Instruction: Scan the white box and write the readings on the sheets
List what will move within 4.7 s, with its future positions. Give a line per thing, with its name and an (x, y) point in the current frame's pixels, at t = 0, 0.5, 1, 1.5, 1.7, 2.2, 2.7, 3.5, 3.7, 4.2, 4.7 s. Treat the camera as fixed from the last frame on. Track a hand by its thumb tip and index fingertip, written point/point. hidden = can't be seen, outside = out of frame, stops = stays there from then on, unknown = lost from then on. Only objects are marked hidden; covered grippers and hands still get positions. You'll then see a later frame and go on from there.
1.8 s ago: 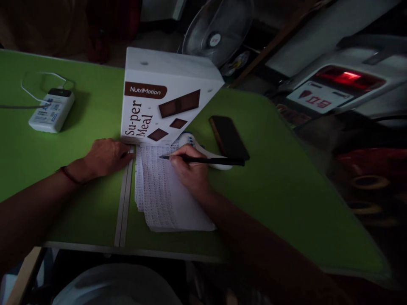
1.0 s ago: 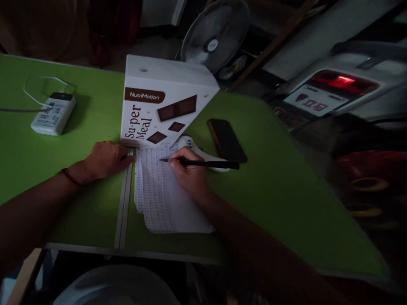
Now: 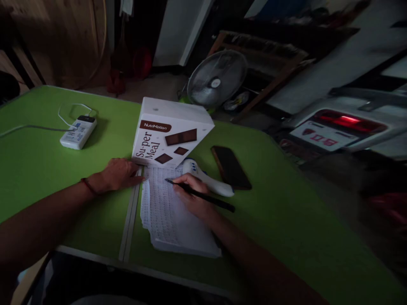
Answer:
black pen: (200, 195) (198, 200) (197, 201) (199, 202) (198, 202) (203, 203) (208, 191) (204, 192) (205, 191) (207, 192) (209, 191)
left hand: (141, 179)/(128, 181) (141, 180)/(128, 181) (142, 179)/(128, 181) (142, 180)/(128, 181) (142, 180)/(128, 181) (143, 179)/(128, 181) (145, 179)/(129, 180) (152, 186)/(131, 180) stops

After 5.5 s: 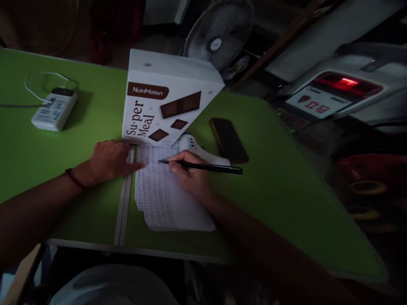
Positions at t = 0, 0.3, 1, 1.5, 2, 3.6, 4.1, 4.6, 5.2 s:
white Super Meal box: (166, 97) (166, 97) (166, 97) (166, 97) (166, 97) (166, 97) (165, 100) (170, 108) (177, 117)
black pen: (202, 166) (203, 165) (201, 167) (203, 166) (204, 166) (204, 174) (175, 193) stops
white and blue handheld scanner: (199, 150) (199, 150) (199, 150) (199, 150) (199, 150) (199, 150) (193, 150) (198, 148) (213, 142)
left hand: (143, 165)/(122, 161) (143, 165)/(122, 162) (143, 165)/(122, 162) (143, 165)/(123, 161) (143, 165)/(122, 161) (139, 164)/(121, 162) (139, 137)/(124, 102) (146, 140)/(135, 122) (152, 148)/(147, 130)
right hand: (171, 162)/(170, 166) (172, 163)/(171, 166) (169, 164)/(169, 168) (171, 164)/(171, 169) (172, 164)/(173, 168) (172, 164)/(170, 169) (191, 160)/(187, 142) unknown

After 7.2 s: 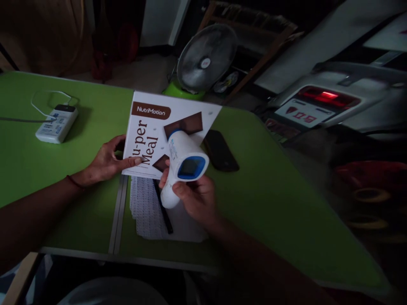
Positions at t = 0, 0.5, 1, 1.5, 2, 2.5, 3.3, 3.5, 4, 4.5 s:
white Super Meal box: (165, 136) (149, 116) (152, 116) stops
black pen: (162, 205) (162, 205) (162, 205) (182, 183) (195, 180) stops
white and blue handheld scanner: (182, 164) (172, 163) (180, 163) (186, 161) stops
left hand: (145, 161)/(138, 144) (130, 146)/(119, 128) (131, 148)/(120, 126) (142, 168)/(138, 163) (144, 189)/(142, 167) (145, 191)/(144, 170) (144, 180)/(146, 175) stops
right hand: (166, 184)/(166, 176) (171, 178)/(171, 165) (174, 177)/(174, 165) (178, 174)/(172, 162) (172, 169)/(165, 165) (167, 172)/(165, 171) (164, 173)/(163, 175) (164, 173)/(163, 175) (165, 173)/(165, 176) (166, 174)/(167, 179)

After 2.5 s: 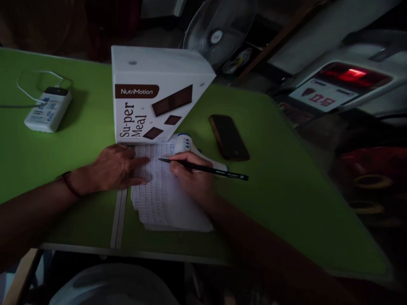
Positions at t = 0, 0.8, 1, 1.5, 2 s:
left hand: (147, 183)/(146, 161) (146, 172)/(148, 166) stops
right hand: (171, 162)/(168, 162) (168, 163)/(167, 166) (168, 164)/(166, 166) (169, 163)/(168, 167) (170, 164)/(171, 170)

